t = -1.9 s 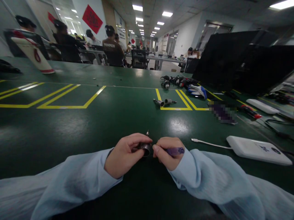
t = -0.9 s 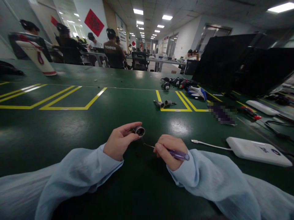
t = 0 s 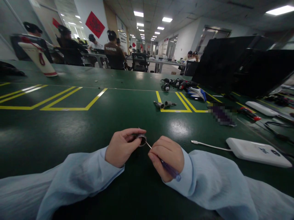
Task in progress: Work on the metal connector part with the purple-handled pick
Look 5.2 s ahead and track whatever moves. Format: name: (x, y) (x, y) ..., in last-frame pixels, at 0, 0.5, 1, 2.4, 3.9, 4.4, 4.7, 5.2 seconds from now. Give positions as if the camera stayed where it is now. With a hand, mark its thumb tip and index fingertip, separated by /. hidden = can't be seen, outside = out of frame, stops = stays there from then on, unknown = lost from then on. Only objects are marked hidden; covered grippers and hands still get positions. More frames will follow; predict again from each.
left hand: (144, 139)/(146, 132) (143, 140)/(144, 132) (144, 147)/(145, 137) (142, 146)/(143, 143) (143, 143)/(141, 138) stops
right hand: (151, 156)/(148, 160) (148, 157)/(150, 168) (147, 161)/(149, 170) (152, 155)/(150, 160) (153, 158)/(149, 162) stops

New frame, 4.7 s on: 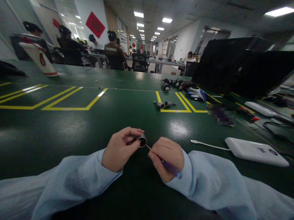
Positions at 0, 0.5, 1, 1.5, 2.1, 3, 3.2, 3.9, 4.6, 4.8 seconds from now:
metal connector part: (142, 141) (143, 141) (141, 142) (125, 113) (128, 106) (128, 109) stops
purple-handled pick: (163, 162) (163, 164) (162, 166) (158, 134) (143, 112) (140, 112) stops
left hand: (143, 141)/(141, 137) (143, 141)/(142, 137) (142, 141)/(142, 139) (127, 112)/(125, 108) (131, 109)/(131, 104) (133, 111)/(131, 110) stops
right hand: (152, 157)/(149, 161) (151, 158)/(148, 160) (150, 160)/(147, 162) (149, 128)/(148, 134) (140, 108)/(140, 110) (137, 110)/(135, 112) (138, 109)/(135, 111) stops

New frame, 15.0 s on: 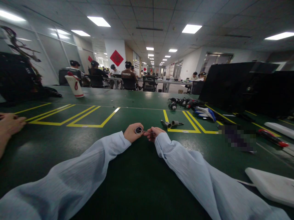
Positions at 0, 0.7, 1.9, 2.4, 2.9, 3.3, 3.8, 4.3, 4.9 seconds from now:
metal connector part: (138, 130) (137, 129) (133, 181) (136, 181) (141, 179) (137, 174) (139, 181) (143, 183) (144, 185)
purple-handled pick: (152, 133) (155, 131) (168, 177) (170, 181) (172, 177) (173, 177) (181, 173) (185, 192) (184, 187)
left hand: (144, 132)/(142, 132) (145, 129)/(142, 131) outside/(159, 211) (159, 211)/(159, 214) outside (159, 207)/(154, 209) (157, 219)/(150, 189) (145, 190)/(152, 189) (141, 191)/(154, 186)
right hand: (150, 127)/(149, 131) (157, 123)/(156, 130) (160, 180)/(158, 183) (161, 182)/(158, 187) (163, 176)/(159, 182) (163, 176)/(159, 182) (171, 168)/(171, 177) (173, 177)/(182, 212) (170, 169)/(181, 202)

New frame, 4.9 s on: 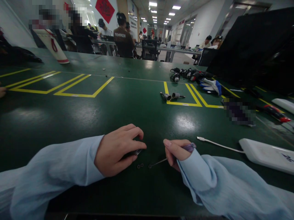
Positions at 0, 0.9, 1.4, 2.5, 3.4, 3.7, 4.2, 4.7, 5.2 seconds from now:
metal connector part: (136, 150) (140, 132) (140, 131) (140, 132) (140, 136) (141, 134) (141, 132) (143, 133) (142, 136)
purple-handled pick: (176, 153) (173, 159) (171, 160) (161, 162) (168, 161) (167, 162) (170, 164) (164, 161) (162, 168)
small dark ring: (150, 166) (139, 158) (142, 157) hidden hidden hidden hidden hidden hidden
small dark ring: (139, 166) (139, 166) (139, 166) (139, 166) (139, 166) (138, 167) (145, 150) hidden hidden
left hand: (133, 155)/(146, 151) (140, 136)/(146, 127) (140, 137)/(147, 127) (141, 137)/(146, 126) (141, 138)/(147, 132) (142, 138)/(148, 132) (142, 136)/(147, 127) (142, 139)/(149, 129) (140, 138)/(148, 133)
right hand: (163, 138)/(171, 165) (161, 151)/(162, 170) (157, 153)/(160, 171) (150, 155)/(150, 158) (159, 152)/(166, 175) (153, 156)/(163, 177) (157, 158)/(165, 173) (149, 156)/(151, 161) (148, 161)/(152, 166)

